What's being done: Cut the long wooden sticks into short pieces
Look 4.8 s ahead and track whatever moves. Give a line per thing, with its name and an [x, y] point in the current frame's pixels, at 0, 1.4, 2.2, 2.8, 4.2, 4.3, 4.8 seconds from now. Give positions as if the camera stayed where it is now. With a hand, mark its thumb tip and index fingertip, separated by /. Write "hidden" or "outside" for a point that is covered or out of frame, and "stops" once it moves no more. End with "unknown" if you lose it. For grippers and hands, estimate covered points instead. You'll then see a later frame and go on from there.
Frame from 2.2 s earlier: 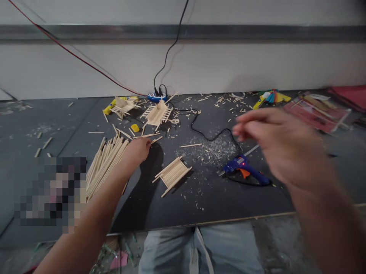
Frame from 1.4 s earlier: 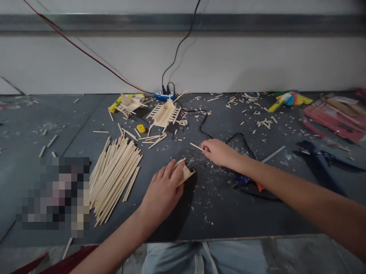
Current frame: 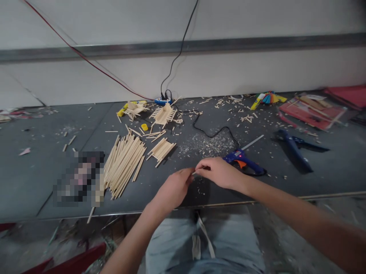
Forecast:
short wooden stick: [194, 173] [182, 167] [184, 169] [182, 169] [238, 152] stops
blue hot glue gun with orange trigger: [241, 160] [239, 131] stops
left hand: [191, 177]/[197, 177] [182, 174]/[185, 172] [182, 174]/[186, 175] [181, 174]/[184, 173] [178, 183]/[181, 178] stops
right hand: [198, 171]/[196, 173] [246, 133]/[248, 127] [195, 144]/[197, 135] [188, 115]/[186, 114] [243, 155]/[239, 152] stops

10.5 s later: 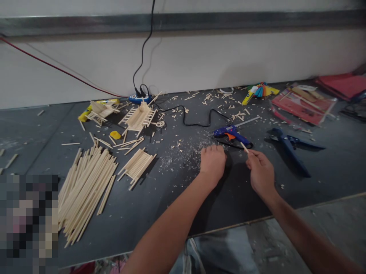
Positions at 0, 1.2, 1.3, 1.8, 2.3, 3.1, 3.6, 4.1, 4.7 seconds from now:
left hand: [223, 153]/[221, 152] [225, 157]/[221, 152] [224, 156]/[221, 152] [224, 155]/[221, 152] [220, 154]/[221, 153] [226, 159]/[226, 159] [229, 158]/[228, 161] [223, 157]/[222, 159] [218, 159]/[217, 158]

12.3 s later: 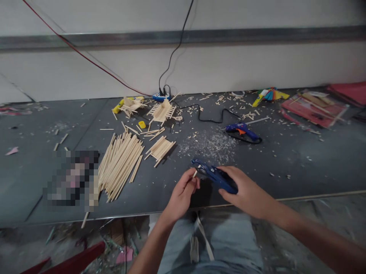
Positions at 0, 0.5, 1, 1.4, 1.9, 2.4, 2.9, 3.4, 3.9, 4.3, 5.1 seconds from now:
short wooden stick: [194, 175] [195, 175] [195, 172] [192, 170] [193, 172] [195, 173] [195, 173] [197, 172] [202, 174] [204, 174] [193, 140]
dark blue cutting pliers: [214, 174] [213, 174] [212, 163] [212, 167] [210, 176] [211, 176] [211, 176] [211, 176] [216, 178] [217, 178] [224, 177]
left hand: [196, 178]/[202, 172] [194, 181]/[199, 171] [194, 178]/[199, 170] [193, 176]/[198, 174] [194, 177]/[198, 181] [194, 178]/[197, 184] [194, 179]/[197, 187] [196, 178]/[201, 179] [200, 178]/[208, 181] [202, 177]/[209, 181] [194, 142]/[196, 147]
right hand: [224, 189]/[217, 168] [219, 185]/[216, 173] [215, 173]/[221, 178] [215, 178]/[217, 175] [216, 188]/[216, 177] [215, 188]/[216, 179] [215, 188]/[216, 180] [216, 187]/[222, 188] [219, 190]/[224, 195] [221, 189]/[225, 195] [228, 187]/[232, 193]

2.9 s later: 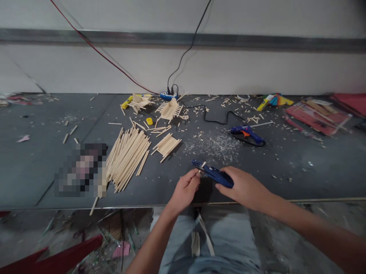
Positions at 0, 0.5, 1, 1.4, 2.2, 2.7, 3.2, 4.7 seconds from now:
short wooden stick: [201, 169] [202, 169] [207, 171] [208, 171] [199, 138] [196, 114] [196, 111] hidden
dark blue cutting pliers: [214, 174] [215, 173] [219, 175] [221, 176] [227, 175] [225, 175] [231, 169] [238, 156]
left hand: [200, 174]/[202, 182] [201, 174]/[206, 176] [205, 174]/[212, 178] [206, 174]/[213, 178] [200, 140]/[201, 145] [198, 118]/[197, 117] [199, 115]/[196, 115] [207, 179]/[209, 164]
right hand: [219, 185]/[220, 177] [219, 183]/[225, 185] [223, 186]/[226, 192] [225, 186]/[228, 192] [231, 185]/[234, 191] [231, 184]/[235, 189] [238, 178]/[237, 173] [210, 172]/[207, 174]

